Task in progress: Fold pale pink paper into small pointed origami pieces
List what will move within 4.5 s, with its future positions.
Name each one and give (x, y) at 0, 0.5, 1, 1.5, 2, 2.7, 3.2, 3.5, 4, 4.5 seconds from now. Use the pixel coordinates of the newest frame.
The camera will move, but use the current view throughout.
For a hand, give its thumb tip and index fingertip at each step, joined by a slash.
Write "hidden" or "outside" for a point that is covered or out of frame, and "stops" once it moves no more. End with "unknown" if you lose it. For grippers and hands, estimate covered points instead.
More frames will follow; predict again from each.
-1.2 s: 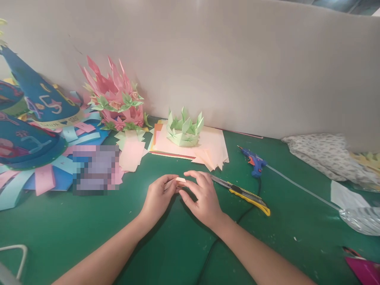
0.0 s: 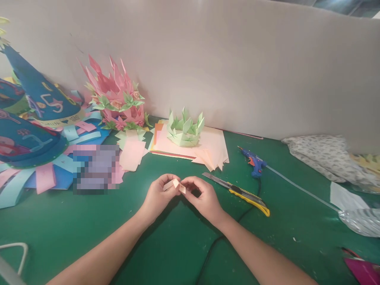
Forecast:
folded pale pink origami piece: (177, 184) (176, 186) (178, 186) (179, 187) (179, 188) (183, 190) (180, 189) (180, 185) (180, 188) (181, 188)
right hand: (183, 188)/(181, 186) (184, 189)/(181, 185) (186, 188)/(182, 185) (186, 187)/(184, 185) (186, 189)/(183, 186) (188, 184)/(191, 189) (189, 185)/(190, 183) (185, 190)/(183, 179) (188, 189)/(183, 188) (188, 189)/(184, 186)

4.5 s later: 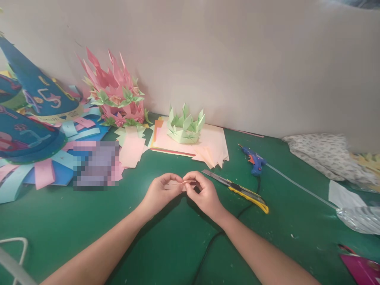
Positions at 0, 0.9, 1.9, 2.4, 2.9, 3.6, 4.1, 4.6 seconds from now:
folded pale pink origami piece: (181, 184) (184, 184) (185, 191) (183, 193) (183, 194) (183, 187) (182, 190) (184, 185)
right hand: (188, 185)/(184, 183) (188, 186)/(188, 175) (189, 183)/(191, 172) (188, 185)/(191, 173) (187, 184)/(193, 166) (187, 181)/(185, 183) (189, 179)/(184, 178) (187, 183)/(186, 168)

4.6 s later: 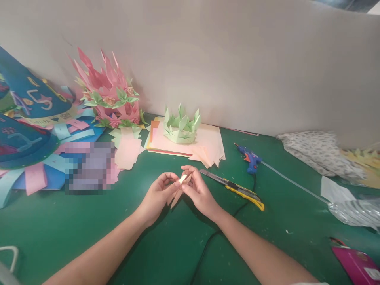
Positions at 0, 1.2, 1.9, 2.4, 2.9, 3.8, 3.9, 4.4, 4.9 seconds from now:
folded pale pink origami piece: (180, 185) (179, 177) (176, 183) (176, 183) (181, 183) (181, 185) (180, 186) (180, 186) (183, 185)
right hand: (184, 184)/(183, 169) (186, 180)/(186, 171) (185, 182)/(179, 181) (185, 185)/(179, 184) (186, 184)/(187, 178) (185, 185)/(182, 184) stops

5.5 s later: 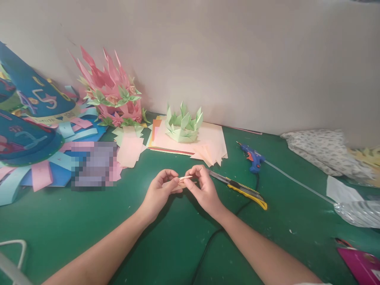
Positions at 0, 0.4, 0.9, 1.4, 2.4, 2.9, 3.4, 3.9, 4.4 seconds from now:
left hand: (180, 177)/(178, 177) (179, 176)/(179, 177) (186, 182)/(182, 179) (184, 182)/(182, 180) (186, 183)/(183, 179) (187, 184)/(184, 182) (186, 183)/(184, 182) (185, 183)/(180, 179) (185, 183)/(177, 181)
right hand: (187, 180)/(190, 176) (186, 184)/(188, 173) (187, 181)/(185, 174) (186, 183)/(183, 174) (187, 181)/(184, 180) (188, 182)/(187, 182) (187, 184)/(187, 186) (186, 183)/(187, 180) (184, 184)/(191, 179)

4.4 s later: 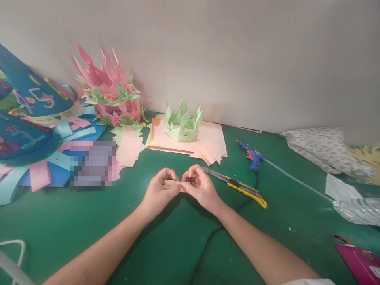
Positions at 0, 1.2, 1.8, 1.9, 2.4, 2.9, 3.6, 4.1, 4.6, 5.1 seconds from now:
left hand: (184, 182)/(177, 180) (183, 179)/(182, 180) (182, 177)/(182, 179) (181, 177)/(182, 180) (183, 180)/(184, 182) (183, 181)/(185, 183) (181, 175)/(180, 183) (184, 182)/(183, 185) (185, 181)/(183, 184) (180, 178)/(178, 175)
right hand: (183, 183)/(191, 178) (187, 182)/(186, 180) (184, 184)/(187, 180) (185, 182)/(188, 181) (186, 183)/(188, 184) (186, 182)/(188, 183) (182, 181)/(184, 182) (185, 177)/(188, 182) (188, 175)/(190, 179) (187, 179)/(188, 182)

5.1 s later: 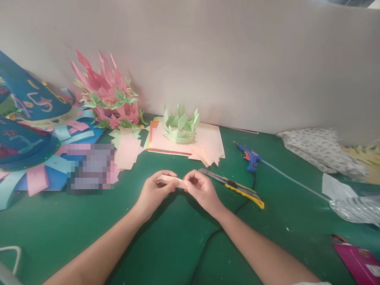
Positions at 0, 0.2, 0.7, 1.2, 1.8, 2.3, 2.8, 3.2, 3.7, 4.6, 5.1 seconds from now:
folded pale pink origami piece: (175, 181) (171, 178) (178, 180) (176, 180) (182, 183) (181, 179) (180, 182) (183, 184) stops
left hand: (178, 180)/(176, 177) (177, 178)/(170, 171) (179, 182)/(168, 175) (180, 181)/(176, 182) (183, 184)/(182, 184) (179, 179)/(180, 180) (177, 176)/(176, 182) (180, 179)/(178, 185) stops
right hand: (185, 181)/(186, 184) (181, 182)/(180, 184) (176, 191)/(176, 201) (179, 187)/(182, 190) (188, 176)/(183, 178) (186, 178)/(181, 170) (183, 182)/(181, 178) (182, 183)/(180, 182) (183, 183)/(177, 180) (182, 184)/(181, 184) (182, 183)/(181, 183)

